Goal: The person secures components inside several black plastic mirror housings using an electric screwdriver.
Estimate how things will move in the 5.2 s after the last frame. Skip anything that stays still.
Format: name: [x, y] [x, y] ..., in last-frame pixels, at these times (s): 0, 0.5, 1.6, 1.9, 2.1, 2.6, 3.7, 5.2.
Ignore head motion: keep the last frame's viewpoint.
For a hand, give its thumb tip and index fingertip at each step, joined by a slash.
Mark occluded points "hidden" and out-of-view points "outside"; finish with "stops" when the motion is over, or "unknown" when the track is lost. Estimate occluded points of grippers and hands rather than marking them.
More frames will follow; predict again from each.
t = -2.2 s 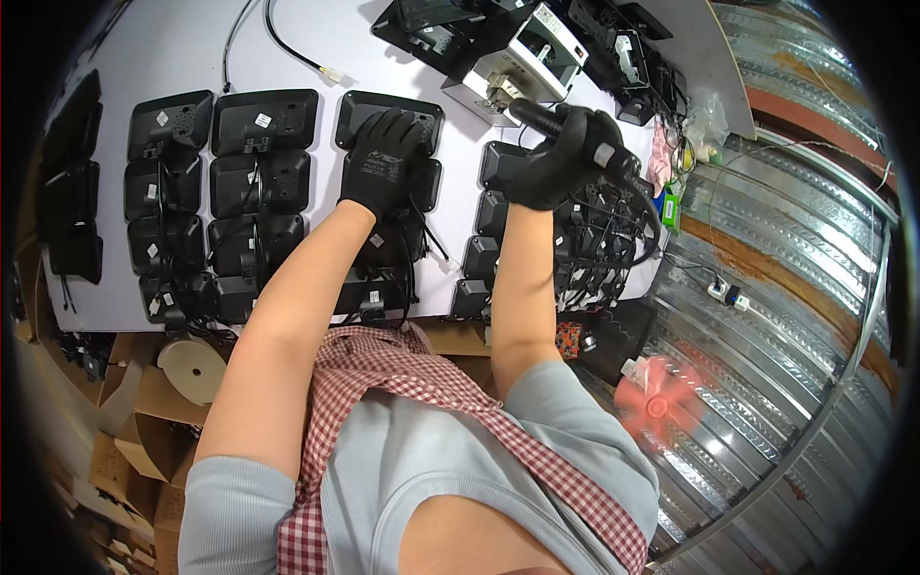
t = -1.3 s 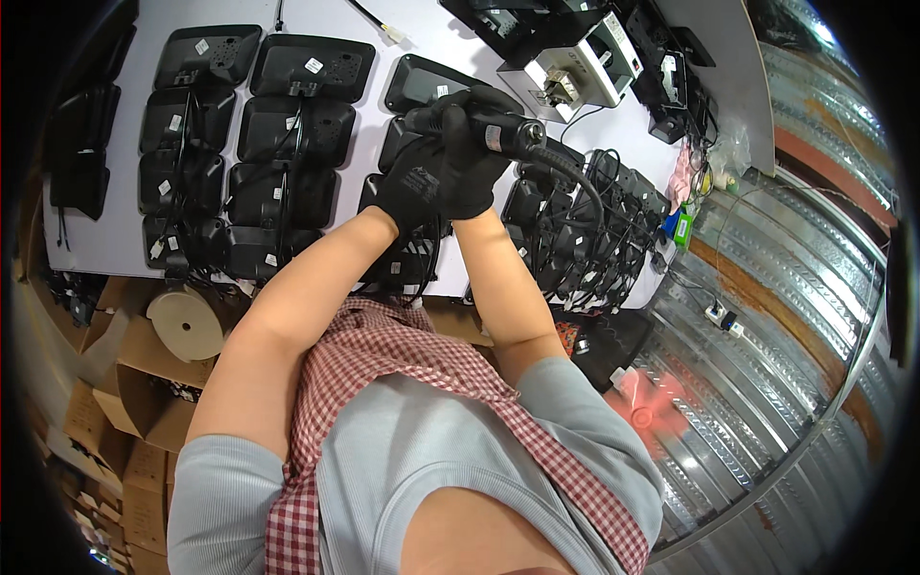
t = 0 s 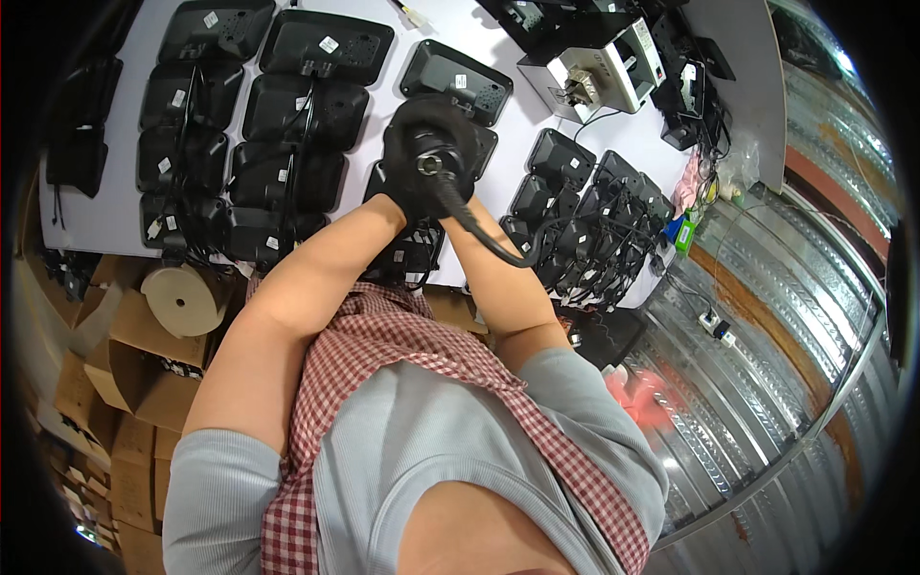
black electric screwdriver: [430, 152] [627, 161] [492, 196] [544, 223] [554, 235] [560, 229] [500, 205] [516, 208]
left hand: [482, 149]/[487, 126] [465, 177]/[477, 152] [484, 184]/[491, 151] [431, 192]/[427, 166] [420, 169]/[425, 149] [414, 202]/[421, 194] [467, 206]/[476, 187] [445, 209]/[450, 189]
right hand: [386, 142]/[399, 114] [623, 135]/[644, 136] [455, 174]/[479, 157] [539, 220]/[565, 186] [552, 242]/[580, 203] [600, 224]/[606, 192] [463, 185]/[486, 164] [494, 187]/[521, 164]

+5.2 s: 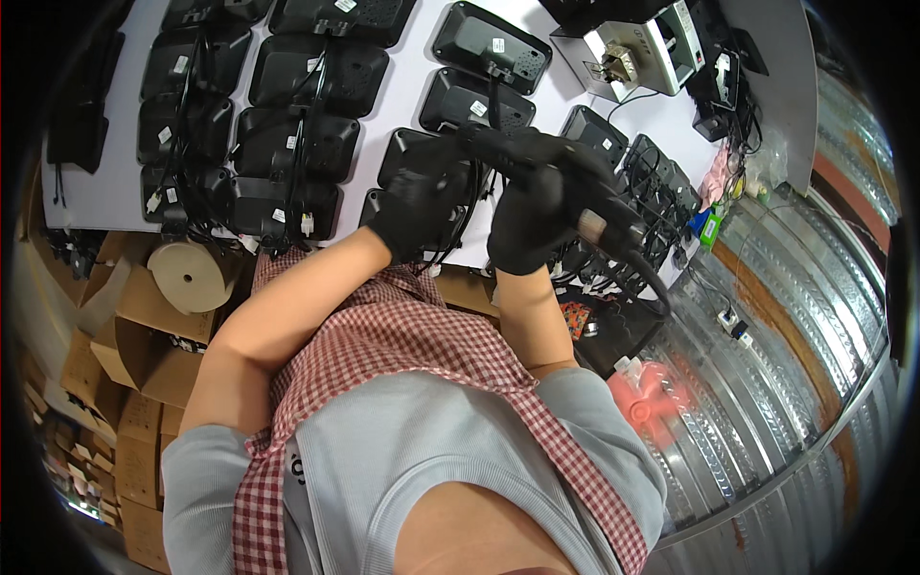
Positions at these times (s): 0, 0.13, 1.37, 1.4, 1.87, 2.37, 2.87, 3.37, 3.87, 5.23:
black electric screwdriver: [555, 184] [577, 200] [530, 201] [530, 200] [506, 207] [564, 167] [666, 115] [514, 200] [492, 213] [637, 176]
left hand: [471, 183]/[478, 161] [438, 148]/[441, 132] [495, 173]/[511, 133] [496, 172]/[512, 134] [494, 182]/[511, 150] [485, 167]/[497, 129] [476, 190]/[492, 140] [460, 207]/[472, 185] [480, 207]/[488, 189] [470, 194]/[493, 179]
right hand: [531, 159]/[562, 136] [576, 192]/[607, 162] [469, 172]/[498, 146] [468, 172]/[497, 145] [452, 156]/[468, 139] [559, 155]/[543, 112] [658, 90]/[682, 89] [445, 181]/[469, 152] [419, 198]/[439, 167] [635, 147]/[635, 135]

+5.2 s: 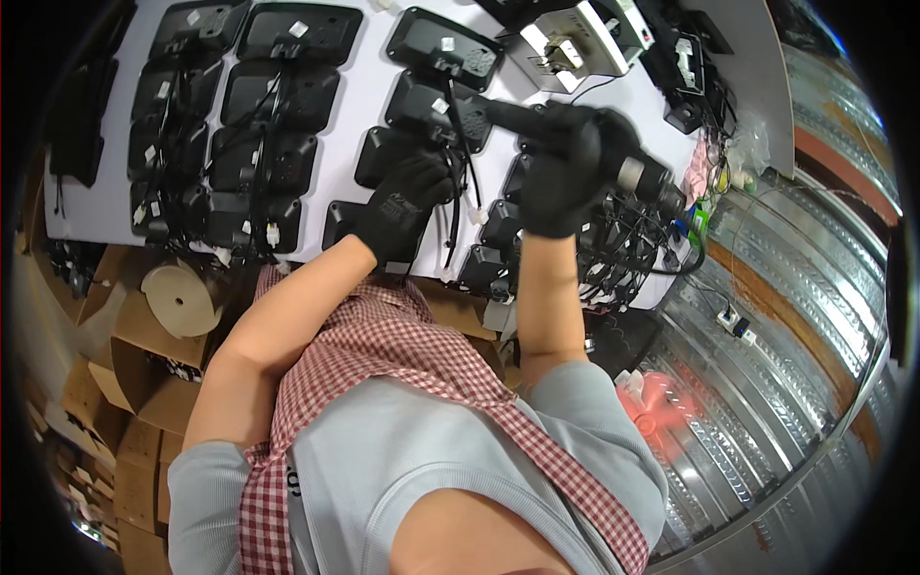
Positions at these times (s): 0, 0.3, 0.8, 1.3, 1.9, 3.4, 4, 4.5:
black electric screwdriver: [582, 151] [447, 230] [443, 214] [474, 228] [457, 261] [529, 159] [629, 92] [418, 263]
left hand: [432, 202]/[453, 185] [446, 216]/[456, 178] [443, 210]/[451, 178] [386, 214]/[385, 186] [364, 175]/[386, 172] [421, 222]/[435, 182] [416, 222]/[427, 182] [409, 251]/[415, 217]
right hand: [575, 121]/[574, 110] [393, 217]/[399, 193] [393, 209]/[404, 183] [457, 228]/[491, 194] [441, 273]/[482, 229] [503, 153]/[510, 128] [629, 75]/[628, 61] [363, 245]/[371, 221]

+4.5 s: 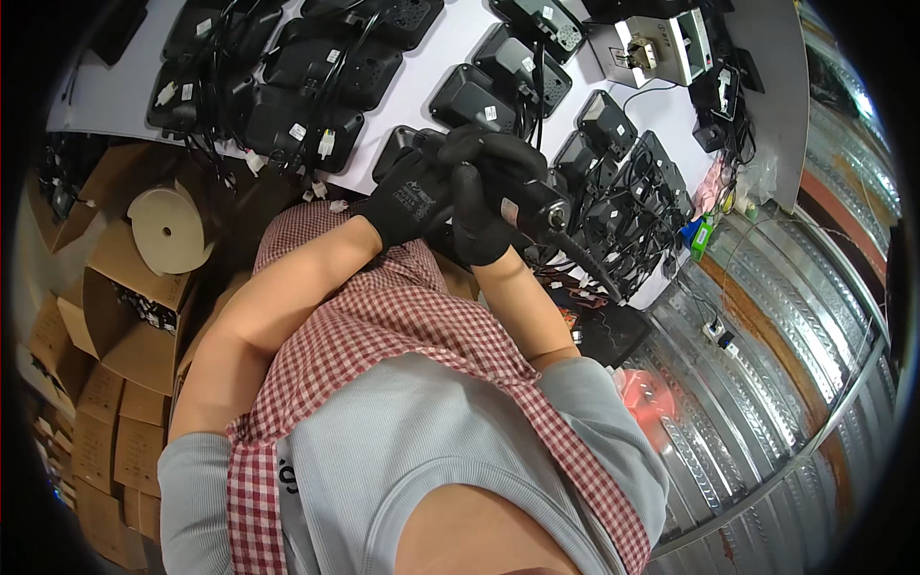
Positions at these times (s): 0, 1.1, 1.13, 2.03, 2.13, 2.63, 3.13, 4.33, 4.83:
black electric screwdriver: [517, 194] [552, 124] [565, 124] [691, 106] [700, 115] [691, 83] [643, 163] [433, 258] [522, 197]
left hand: [463, 197]/[475, 164] [465, 202]/[478, 176] [468, 203]/[483, 176] [462, 199]/[481, 165] [464, 199]/[481, 166] [461, 197]/[481, 164] [474, 193]/[491, 164] [479, 185]/[489, 160] [469, 199]/[479, 180]
right hand: [455, 165]/[479, 140] [519, 115]/[532, 96] [544, 107]/[561, 91] [682, 88]/[706, 80] [687, 92]/[706, 82] [663, 59]/[677, 52] [656, 148]/[665, 136] [389, 242]/[396, 215] [482, 187]/[495, 161]

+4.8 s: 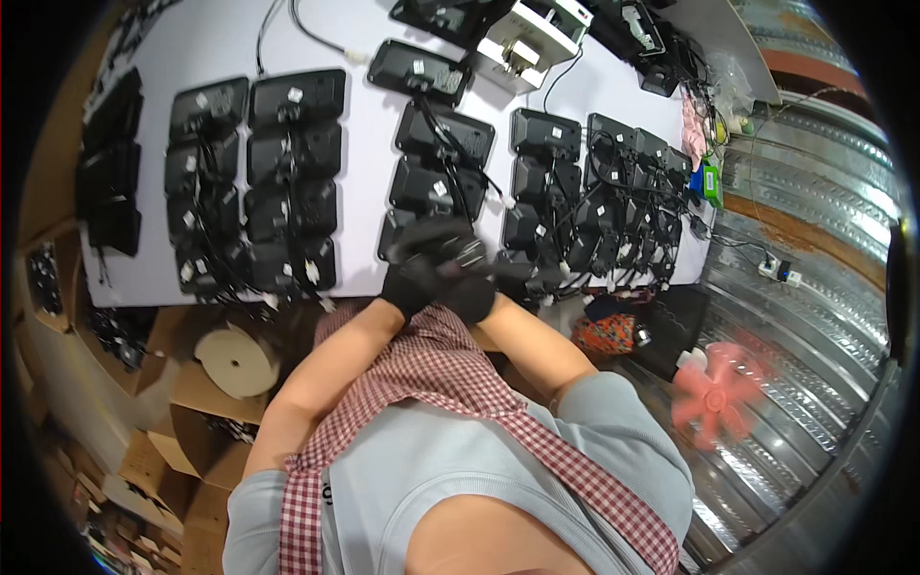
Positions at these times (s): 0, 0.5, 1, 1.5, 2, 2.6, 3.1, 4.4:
black electric screwdriver: [448, 256] [521, 232] [524, 240] [521, 240] [500, 249] [491, 107] outside [386, 36]
white screw feeder machine: [532, 39] [532, 39] [532, 39] [534, 30] [472, 7] [397, 1] [396, 11] [396, 11]
empty black plastic shell: [436, 14] [436, 14] outside outside stops
left hand: [451, 263]/[453, 243] [425, 77]/[407, 52] [422, 33]/[455, 10] [517, 30]/[518, 11] [450, 1]/outside outside [299, 114]/[309, 70] [293, 103]/[310, 75]
right hand: [414, 263]/[411, 240] [505, 226]/[509, 210] [506, 236]/[514, 218] [503, 230]/[512, 214] [479, 236]/[492, 219] [481, 82]/[493, 61] outside [365, 25]/[387, 7]

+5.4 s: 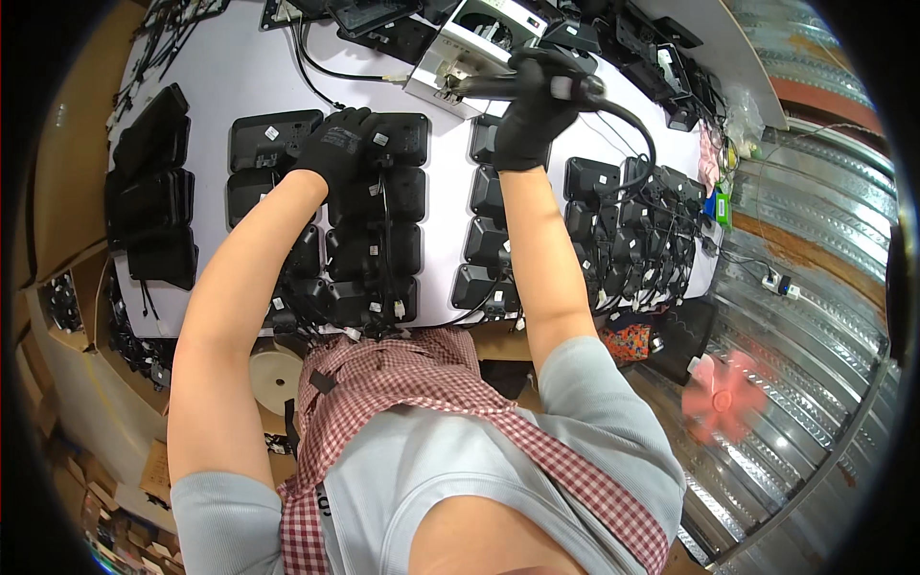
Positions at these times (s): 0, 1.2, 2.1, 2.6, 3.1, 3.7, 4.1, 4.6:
black electric screwdriver: [532, 88] [435, 170] [495, 172] [475, 174] [434, 158] [507, 154] [485, 224] [469, 246]
left hand: [362, 149]/[378, 118] [368, 151]/[381, 113] [354, 205]/[363, 180] [349, 199]/[362, 175] stops
right hand: [523, 61]/[537, 56] [403, 156]/[408, 143] [485, 151]/[493, 138] [436, 167]/[446, 154] [404, 161]/[407, 152] [493, 136]/[493, 124] [469, 213]/[476, 192] [426, 239]/[435, 225]

